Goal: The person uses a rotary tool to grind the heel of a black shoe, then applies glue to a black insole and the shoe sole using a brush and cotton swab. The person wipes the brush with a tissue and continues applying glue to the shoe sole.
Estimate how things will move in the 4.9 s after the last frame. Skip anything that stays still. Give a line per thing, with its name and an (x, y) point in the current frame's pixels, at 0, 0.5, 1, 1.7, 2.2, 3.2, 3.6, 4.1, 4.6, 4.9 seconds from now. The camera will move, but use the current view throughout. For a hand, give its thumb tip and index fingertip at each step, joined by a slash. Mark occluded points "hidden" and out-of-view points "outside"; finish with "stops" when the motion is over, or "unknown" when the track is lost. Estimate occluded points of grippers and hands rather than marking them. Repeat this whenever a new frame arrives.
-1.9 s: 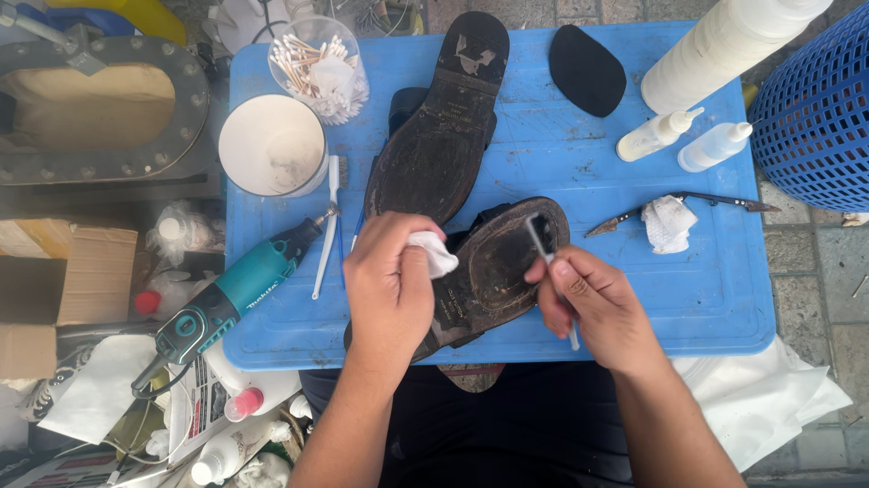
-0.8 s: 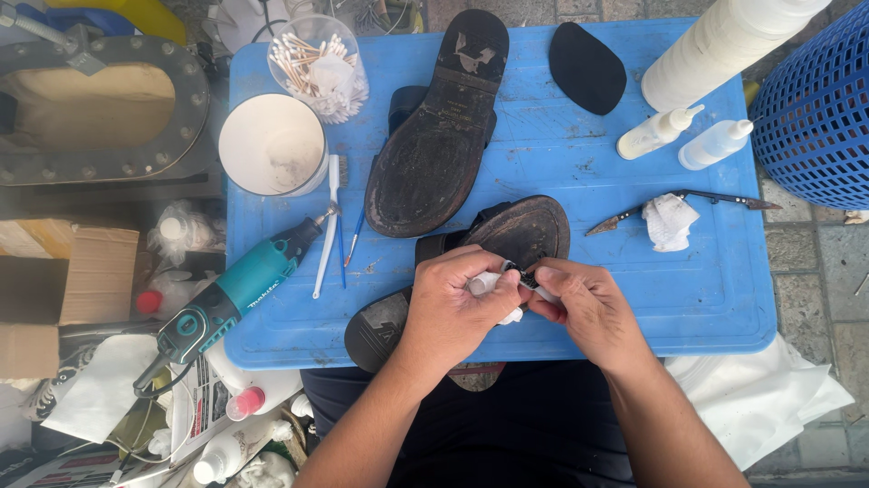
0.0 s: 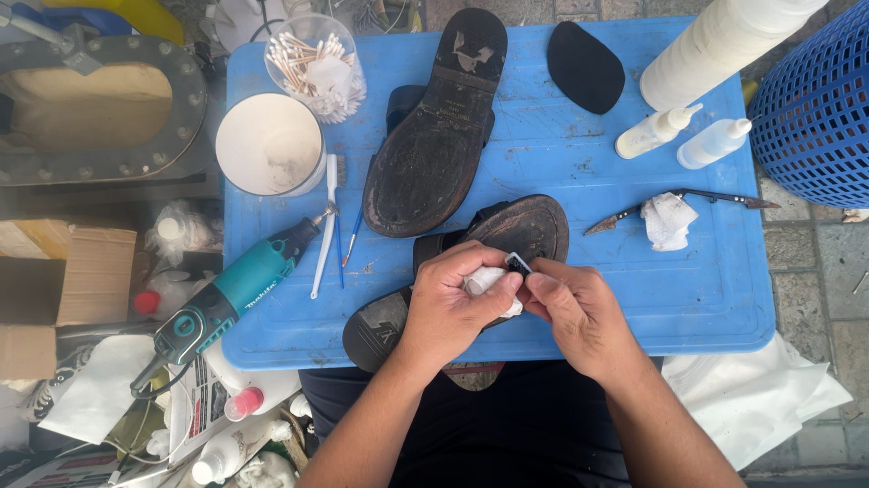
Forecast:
white toothbrush with black bristles: (527, 271) (524, 272) (535, 316) (512, 334) (508, 294) (519, 278) (516, 282) (518, 281) (517, 279) (513, 276)
left hand: (519, 280)/(514, 274) (517, 279)/(513, 277) (520, 284)/(514, 286) (512, 290)/(501, 284) (516, 290)/(506, 282) (521, 294)/(507, 287) (513, 299)/(502, 290) (510, 294)/(506, 289) (516, 290)/(502, 280) (507, 285)/(496, 277)
right hand: (542, 271)/(528, 309) (536, 269)/(530, 291) (529, 286)/(526, 269) (524, 283)/(519, 279) (526, 283)/(524, 279) (531, 283)/(531, 274) (525, 294)/(530, 284) (523, 300)/(530, 286) (522, 289)/(533, 289) (523, 287)/(532, 283)

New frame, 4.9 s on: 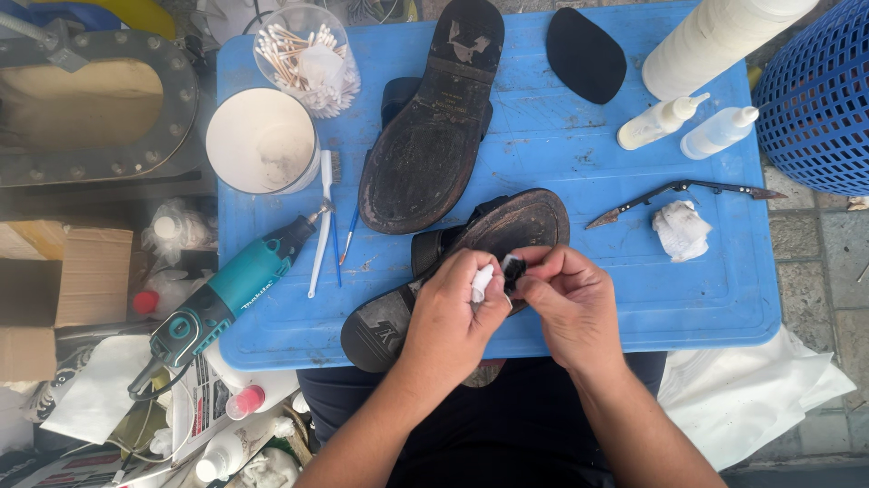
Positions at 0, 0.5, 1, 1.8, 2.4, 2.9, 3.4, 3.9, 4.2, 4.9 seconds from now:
white toothbrush with black bristles: (512, 271) (507, 267) (503, 275) (502, 278) (504, 283) (506, 275) (542, 316) (524, 278) (524, 277) (534, 239)
crumpled white tissue: (481, 282) (473, 289) (485, 302) (477, 301) (473, 305) (477, 297) (470, 285) (470, 284) (483, 284) (440, 285)
left hand: (506, 281)/(495, 273) (507, 287)/(489, 275) (504, 292)/(484, 293) (498, 296)/(482, 288) (499, 306)/(487, 295) (509, 290)/(490, 285) (492, 270)/(496, 266) (504, 269)/(496, 265) (512, 269)/(502, 267) (495, 340)/(451, 237)
right hand: (523, 282)/(532, 278) (526, 277)/(528, 275) (513, 286)/(520, 282) (510, 294)/(524, 292) (518, 299)/(528, 291) (527, 283)/(521, 279) (535, 294)/(525, 268) (523, 301)/(528, 275) (525, 301)/(534, 278) (532, 257)/(537, 240)

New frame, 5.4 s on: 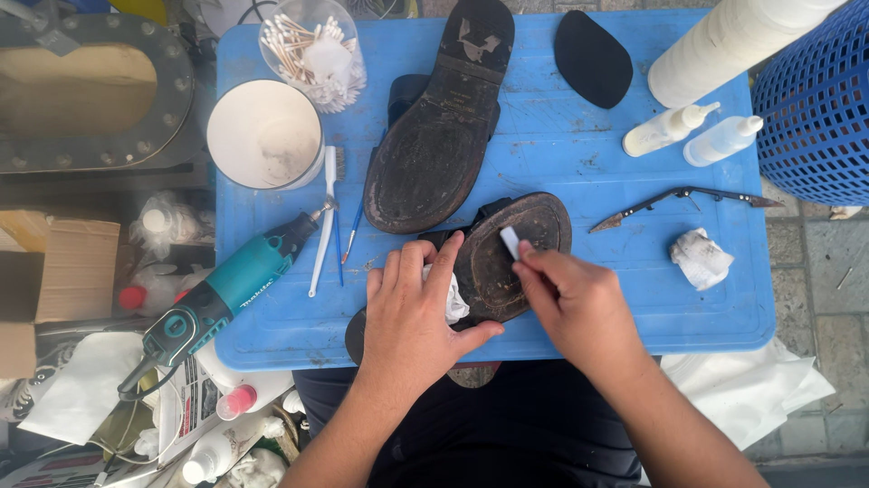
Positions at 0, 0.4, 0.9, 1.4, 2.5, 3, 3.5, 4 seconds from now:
white toothbrush with black bristles: (516, 252) (548, 249) (618, 257) (633, 261) (691, 287) (585, 302) (599, 301) (596, 301)
crumpled white tissue: (449, 296) (447, 304) (439, 53) hidden hidden hidden hidden hidden
large white squeeze bottle: (729, 43) (729, 43) (729, 43) (729, 43) outside (616, 230) (658, 230) (645, 235)
left hand: (499, 339)/(456, 237) (473, 283)/(469, 232) (463, 53)/(459, 45) outside outside (635, 291)/(589, 173) (585, 274)/(573, 240) (564, 287)/(560, 253)
right hand: (522, 266)/(527, 255) (552, 267)/(560, 246) (610, 273)/(625, 235) (642, 267)/(618, 243) (688, 273)/(658, 297) (662, 269)/(581, 259) (720, 243)/(624, 200) (712, 245)/(607, 210)

